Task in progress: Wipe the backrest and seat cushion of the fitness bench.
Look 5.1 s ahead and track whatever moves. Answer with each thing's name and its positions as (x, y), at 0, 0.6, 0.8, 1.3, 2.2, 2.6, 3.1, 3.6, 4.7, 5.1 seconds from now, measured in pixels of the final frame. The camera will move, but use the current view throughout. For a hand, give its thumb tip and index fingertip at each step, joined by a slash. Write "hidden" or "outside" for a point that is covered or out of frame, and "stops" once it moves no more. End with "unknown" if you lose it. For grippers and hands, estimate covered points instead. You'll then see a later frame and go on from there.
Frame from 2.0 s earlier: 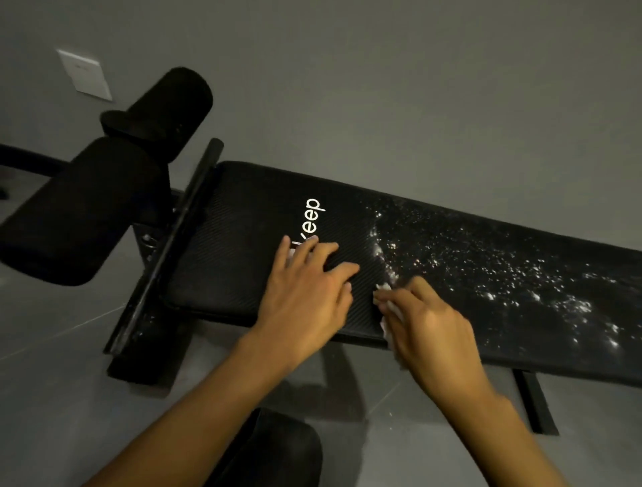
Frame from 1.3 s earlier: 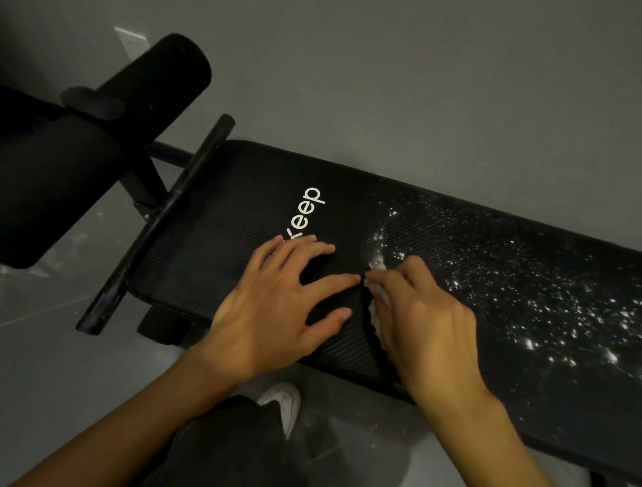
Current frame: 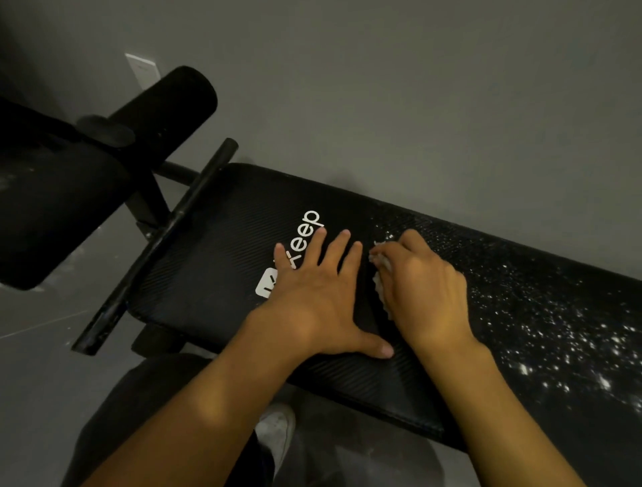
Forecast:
crumpled white wipe: (380, 271) (378, 266) (382, 252) (373, 223) (380, 294) (413, 333) (412, 386) (416, 366) (405, 281) (405, 262)
left hand: (389, 350)/(359, 238) (395, 331)/(356, 230) (393, 326)/(354, 233) (393, 322)/(353, 233) (393, 332)/(351, 234) (391, 325)/(361, 238) (398, 321)/(391, 260) (396, 298)/(388, 247) (394, 296)/(383, 248) (394, 298)/(383, 247)
right hand: (376, 263)/(377, 250) (370, 254)/(367, 241) (376, 234)/(376, 219) (367, 203)/(370, 199) (370, 290)/(368, 277) (400, 329)/(401, 315) (399, 387)/(404, 370) (406, 359)/(414, 347) (402, 260)/(406, 249) (403, 242)/(407, 233)

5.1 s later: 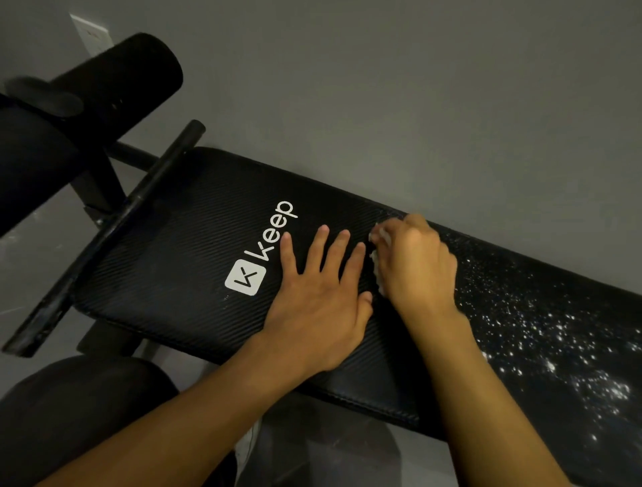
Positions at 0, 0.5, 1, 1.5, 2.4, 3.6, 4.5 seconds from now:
crumpled white wipe: (377, 256) (366, 222) (382, 269) (386, 330) (407, 394) (415, 312) (410, 266)
left hand: (367, 291)/(356, 241) (367, 290)/(355, 241) (368, 291)/(346, 241) (369, 292)/(350, 246) (393, 308)/(388, 269) stops
right hand: (376, 236)/(380, 227) (366, 194)/(367, 190) (375, 255)/(375, 245) (374, 329)/(377, 312) (398, 385)/(397, 375) (414, 305)/(417, 303) (411, 248)/(417, 247)

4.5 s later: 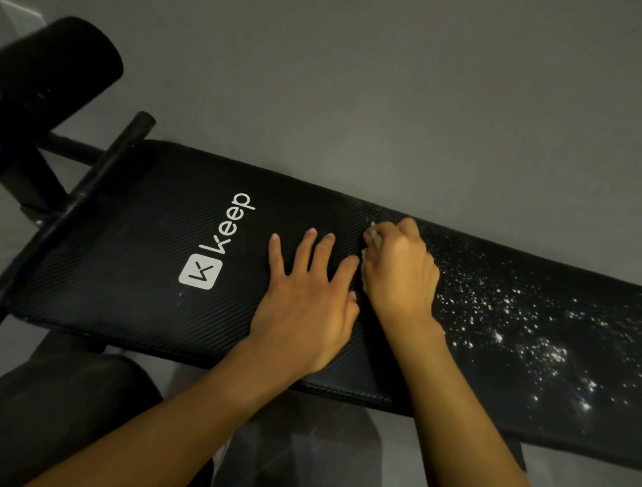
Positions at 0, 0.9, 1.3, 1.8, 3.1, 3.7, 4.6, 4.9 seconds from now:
crumpled white wipe: (368, 251) (349, 224) (358, 220) (372, 267) (421, 345) (407, 336) (393, 273) (388, 230)
left hand: (351, 293)/(347, 258) (351, 292)/(343, 267) (350, 292)/(343, 266) (351, 293)/(344, 265) (392, 325)/(386, 280) (389, 323)/(384, 282) (385, 318)/(378, 273) (386, 319)/(377, 272)
right hand: (368, 234)/(375, 233) (346, 209)/(347, 210) (356, 202)/(361, 205) (369, 251)/(376, 249) (416, 324)/(422, 323) (405, 324)/(406, 313) (392, 257)/(395, 258) (391, 213)/(393, 212)

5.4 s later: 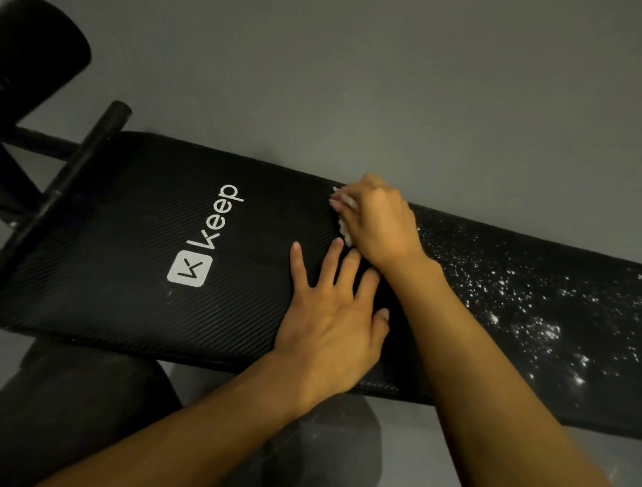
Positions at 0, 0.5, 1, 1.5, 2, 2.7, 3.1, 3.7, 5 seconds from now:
crumpled white wipe: (344, 213) (394, 226) (427, 327) (440, 362) (441, 364) (429, 289) (428, 286) (418, 236) (459, 377)
left hand: (384, 308)/(366, 272) (383, 308)/(373, 262) (385, 309)/(372, 266) (412, 325)/(408, 280) (413, 325)/(408, 280) (412, 324)/(408, 280) (411, 323)/(407, 279) (408, 323)/(404, 279) (419, 328)/(411, 278)
right hand: (336, 200)/(338, 197) (391, 211)/(397, 214) (429, 307)/(432, 300) (437, 351)/(440, 346) (436, 351)/(439, 344) (437, 268)/(445, 270) (433, 270)/(439, 269) (421, 217)/(427, 219) (454, 358)/(454, 354)

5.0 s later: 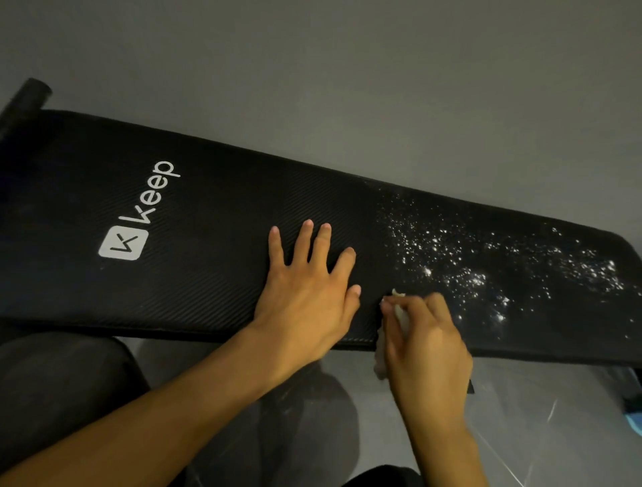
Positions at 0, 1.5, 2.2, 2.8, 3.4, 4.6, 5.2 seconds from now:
crumpled white wipe: (393, 321) (384, 240) (389, 261) (372, 226) (361, 185) (412, 285) (404, 284)
left hand: (356, 282)/(349, 239) (375, 280)/(369, 239) (374, 278)/(368, 238) (372, 277)/(365, 237) (371, 279)/(363, 239) (376, 280)/(371, 235) (383, 280)/(383, 238)
right hand: (388, 304)/(390, 303) (382, 226)/(388, 227) (382, 302)/(387, 251) (378, 237)/(373, 221) (372, 195)/(363, 183) (409, 301)/(407, 280) (403, 301)/(401, 276)

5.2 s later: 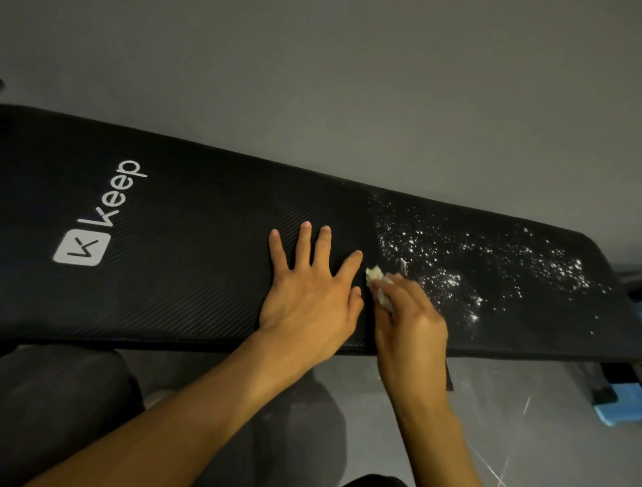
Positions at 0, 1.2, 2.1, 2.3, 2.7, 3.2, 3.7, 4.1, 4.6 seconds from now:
crumpled white wipe: (380, 286) (378, 266) (364, 222) (373, 206) (373, 211) (362, 199) (391, 271) (425, 304) (411, 286)
left hand: (359, 283)/(359, 240) (362, 283)/(358, 237) (361, 282)/(356, 239) (357, 284)/(352, 243) (360, 285)/(353, 242) (358, 286)/(352, 247) (363, 285)/(358, 241) (382, 308)/(388, 269) (393, 311)/(396, 271)
right hand: (379, 303)/(377, 278) (373, 273)/(381, 266) (365, 222)/(367, 212) (375, 201)/(379, 195) (375, 208)/(377, 200) (362, 196)/(365, 190) (392, 273)/(394, 263) (423, 313)/(425, 298) (412, 292)/(413, 277)

